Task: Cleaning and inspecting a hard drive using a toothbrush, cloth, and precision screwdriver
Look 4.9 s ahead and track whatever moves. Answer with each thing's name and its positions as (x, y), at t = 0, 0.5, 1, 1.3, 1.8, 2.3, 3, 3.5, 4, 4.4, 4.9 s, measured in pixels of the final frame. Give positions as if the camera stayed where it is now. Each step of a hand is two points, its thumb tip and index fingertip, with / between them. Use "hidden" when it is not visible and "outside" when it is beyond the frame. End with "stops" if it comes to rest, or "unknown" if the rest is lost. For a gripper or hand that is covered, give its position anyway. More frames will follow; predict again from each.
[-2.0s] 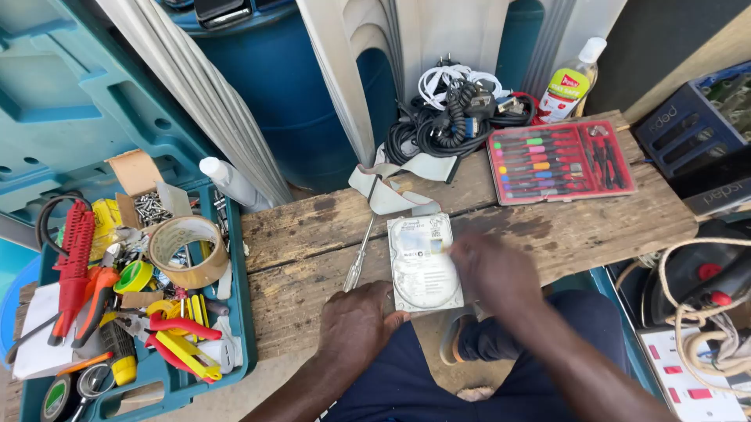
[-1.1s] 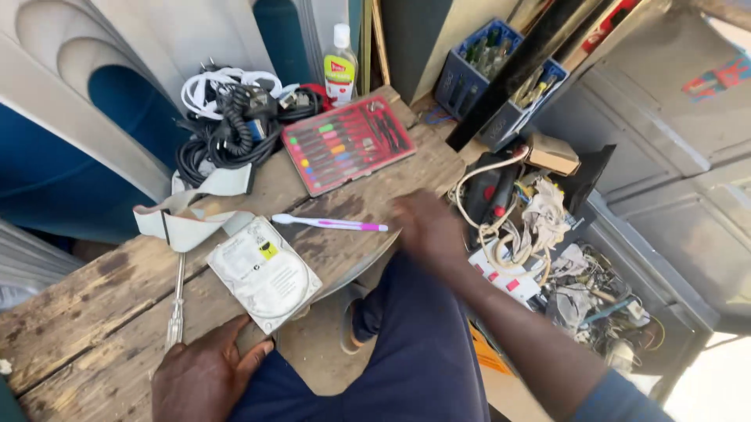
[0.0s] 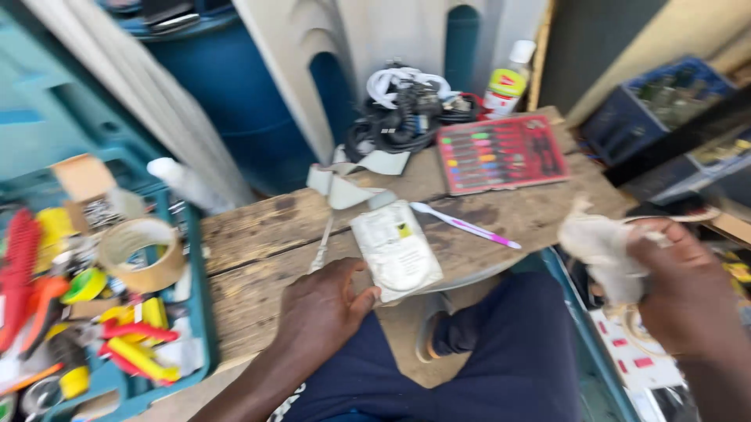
crumpled off-white cloth: (602, 249) (397, 239) (381, 195) (393, 240) (387, 246) (394, 243) (427, 219) (443, 259) (429, 225) (396, 192) (378, 196)
left hand: (376, 293)/(364, 267) (388, 295)/(351, 228) (392, 297)/(353, 223) (391, 294)/(352, 221) (393, 300)/(336, 219) (392, 299)/(337, 218) (387, 263)/(372, 223) (392, 262)/(373, 225) (394, 264)/(375, 227) (392, 264)/(375, 226) (391, 264)/(365, 213)
right hand: (631, 240)/(628, 232) (408, 282)/(409, 254) (382, 219)/(394, 210) (392, 265)/(407, 258) (397, 272)/(392, 257) (392, 270)/(403, 261) (413, 233)/(421, 225) (423, 276)/(424, 267) (419, 231)/(425, 246) (399, 194)/(403, 198) (383, 198)/(388, 197)

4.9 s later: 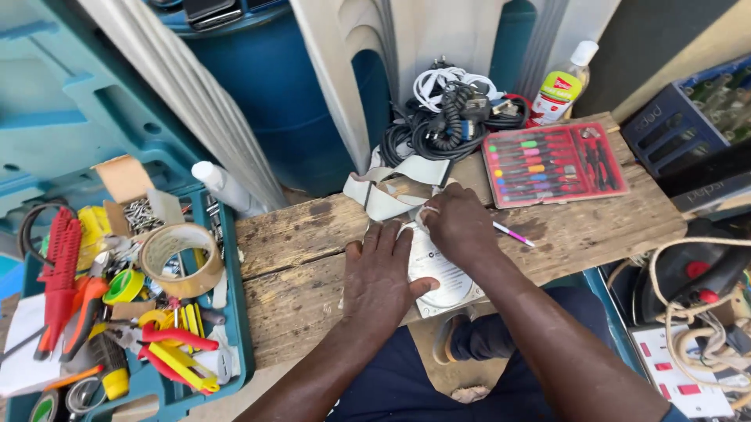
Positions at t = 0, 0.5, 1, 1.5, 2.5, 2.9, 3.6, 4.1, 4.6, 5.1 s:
silver hard drive: (437, 270) (433, 277) (430, 273) (431, 276) (429, 255) (461, 252) (441, 264) stops
crumpled off-white cloth: (426, 216) (402, 234) (420, 236) (424, 250) (421, 295) (439, 298) (478, 291) (461, 293) (460, 289) (469, 282)
left hand: (437, 284)/(409, 230) (389, 239)/(399, 207) (401, 229)/(404, 225) (398, 264)/(401, 256) (391, 277)/(403, 254) (430, 264)/(429, 241) (436, 290)/(417, 232) (436, 300)/(410, 234) (441, 296)/(409, 231) (442, 296)/(413, 230)
right hand: (426, 212)/(429, 209) (411, 227)/(400, 202) (440, 244)/(429, 229) (449, 262)/(446, 253) (421, 319)/(417, 305) (446, 309)/(441, 294) (472, 293)/(476, 277) (465, 298)/(470, 286) (465, 296)/(466, 290) (478, 284)/(478, 275)

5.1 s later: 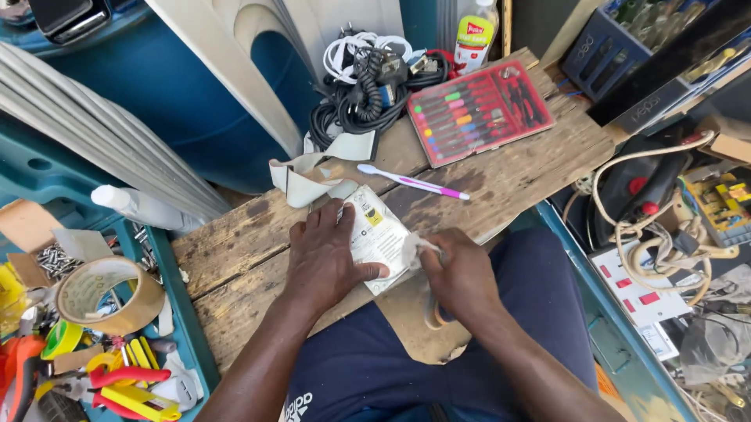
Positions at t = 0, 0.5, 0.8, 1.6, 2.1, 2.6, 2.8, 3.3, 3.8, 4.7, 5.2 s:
silver hard drive: (380, 239) (383, 239) (380, 241) (360, 240) (353, 259) (384, 272) (386, 235) (381, 231) (387, 231) (367, 243) (367, 243)
pink and white toothbrush: (413, 182) (413, 182) (413, 182) (413, 182) (413, 182) (413, 182) (413, 182) (413, 182) (413, 182) (413, 182) (437, 181)
crumpled off-white cloth: (415, 249) (427, 250) (421, 252) (343, 193) (378, 203) (352, 196) (371, 189) (372, 254) (361, 281) (263, 268) (268, 269)
left hand: (388, 269)/(349, 209) (387, 271)/(349, 210) (388, 270)/(347, 209) (393, 296)/(372, 257) (397, 300)/(375, 268) (337, 264)/(348, 255) (350, 224)/(369, 207) (375, 221)/(365, 247) (368, 217)/(364, 239) (262, 276)/(259, 264) (274, 277)/(267, 254)
right hand: (424, 248)/(424, 239) (397, 215)/(397, 212) (386, 206)/(378, 199) (350, 191)/(347, 178) (321, 229)/(311, 219) (349, 251)/(340, 238) (348, 268)/(350, 264) (368, 299)/(358, 283) (365, 302)/(363, 296) (420, 216)/(409, 201) (457, 209)/(459, 211)

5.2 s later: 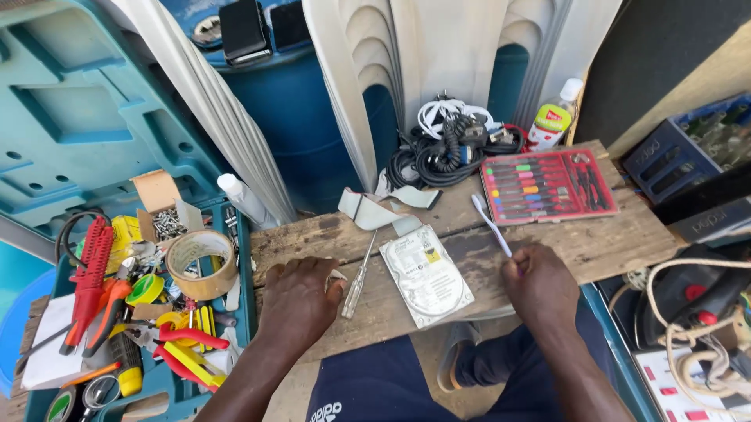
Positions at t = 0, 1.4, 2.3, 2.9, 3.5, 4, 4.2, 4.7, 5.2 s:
silver hard drive: (426, 275) (441, 270) (386, 243) (383, 245) (379, 247) (384, 241) (383, 232) stops
pink and white toothbrush: (499, 237) (509, 265) (456, 255) (455, 263) (448, 262) (481, 270) (496, 280) stops
crumpled off-white cloth: (336, 275) (312, 297) (312, 297) (312, 297) (312, 297) (312, 297) (312, 297) (350, 326) (424, 222)
left hand: (340, 283)/(337, 262) (471, 311)/(426, 231) (380, 237)/(396, 222) (364, 240)/(380, 228) (354, 245)/(372, 234) (360, 232)/(378, 221) (361, 218)/(379, 207) (355, 217)/(369, 204) (388, 243)/(374, 214)
right hand: (513, 266)/(514, 269) (492, 287)/(489, 314) (455, 277)/(427, 278) (441, 291)/(422, 294) (428, 294)/(414, 290) (469, 285)/(475, 272) (359, 307)/(366, 292) (359, 342)/(354, 322) (428, 246)/(422, 232)

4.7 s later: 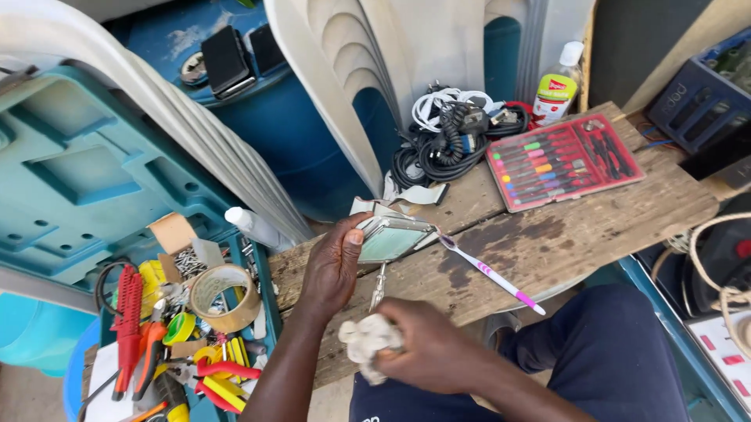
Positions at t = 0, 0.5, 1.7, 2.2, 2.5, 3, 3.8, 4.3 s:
silver hard drive: (391, 238) (393, 241) (395, 255) (411, 249) (400, 249) (389, 226) (434, 242) (402, 258)
crumpled off-white cloth: (370, 341) (430, 223) (427, 241) (391, 294) (481, 269) (435, 272) (465, 228) (426, 234)
grey ribbon cable: (373, 205) (373, 205) (373, 205) (373, 205) (373, 205) (373, 205) (358, 230) (354, 230)
left hand: (357, 232)/(371, 216) (396, 252)/(378, 225) (401, 274)/(385, 251) (394, 273)/(385, 252) (401, 264)/(379, 231) (393, 241)/(378, 221) (431, 264)/(435, 221) (400, 272)/(392, 250)
right hand: (381, 356)/(374, 336) (438, 248)/(431, 234) (431, 252)/(420, 245) (425, 293)/(406, 276) (510, 270)/(487, 255) (453, 254)/(436, 227) (462, 234)/(462, 217) (421, 243)/(424, 235)

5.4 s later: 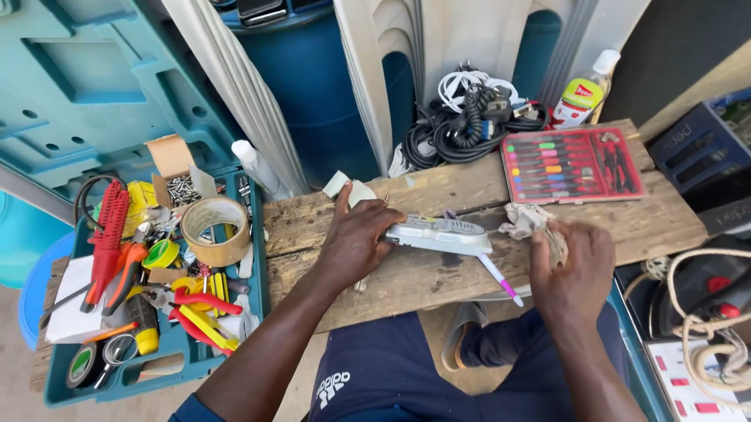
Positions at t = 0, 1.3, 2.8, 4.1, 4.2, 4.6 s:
silver hard drive: (439, 236) (438, 239) (417, 234) (441, 239) stops
pink and white toothbrush: (488, 265) (491, 257) (440, 220) (459, 284) (453, 282) (462, 287)
crumpled off-white cloth: (530, 226) (535, 234) (438, 260) (382, 263) stops
left hand: (399, 243)/(403, 220) (379, 238)/(391, 202) (380, 237)/(394, 232) (354, 231)/(352, 218) (392, 238)/(388, 231) (386, 242)/(404, 207)
right hand: (539, 234)/(552, 221) (493, 278)/(502, 275) (437, 241)/(448, 232) (477, 295)/(478, 289) (469, 293)/(468, 286) (480, 304)/(480, 295)

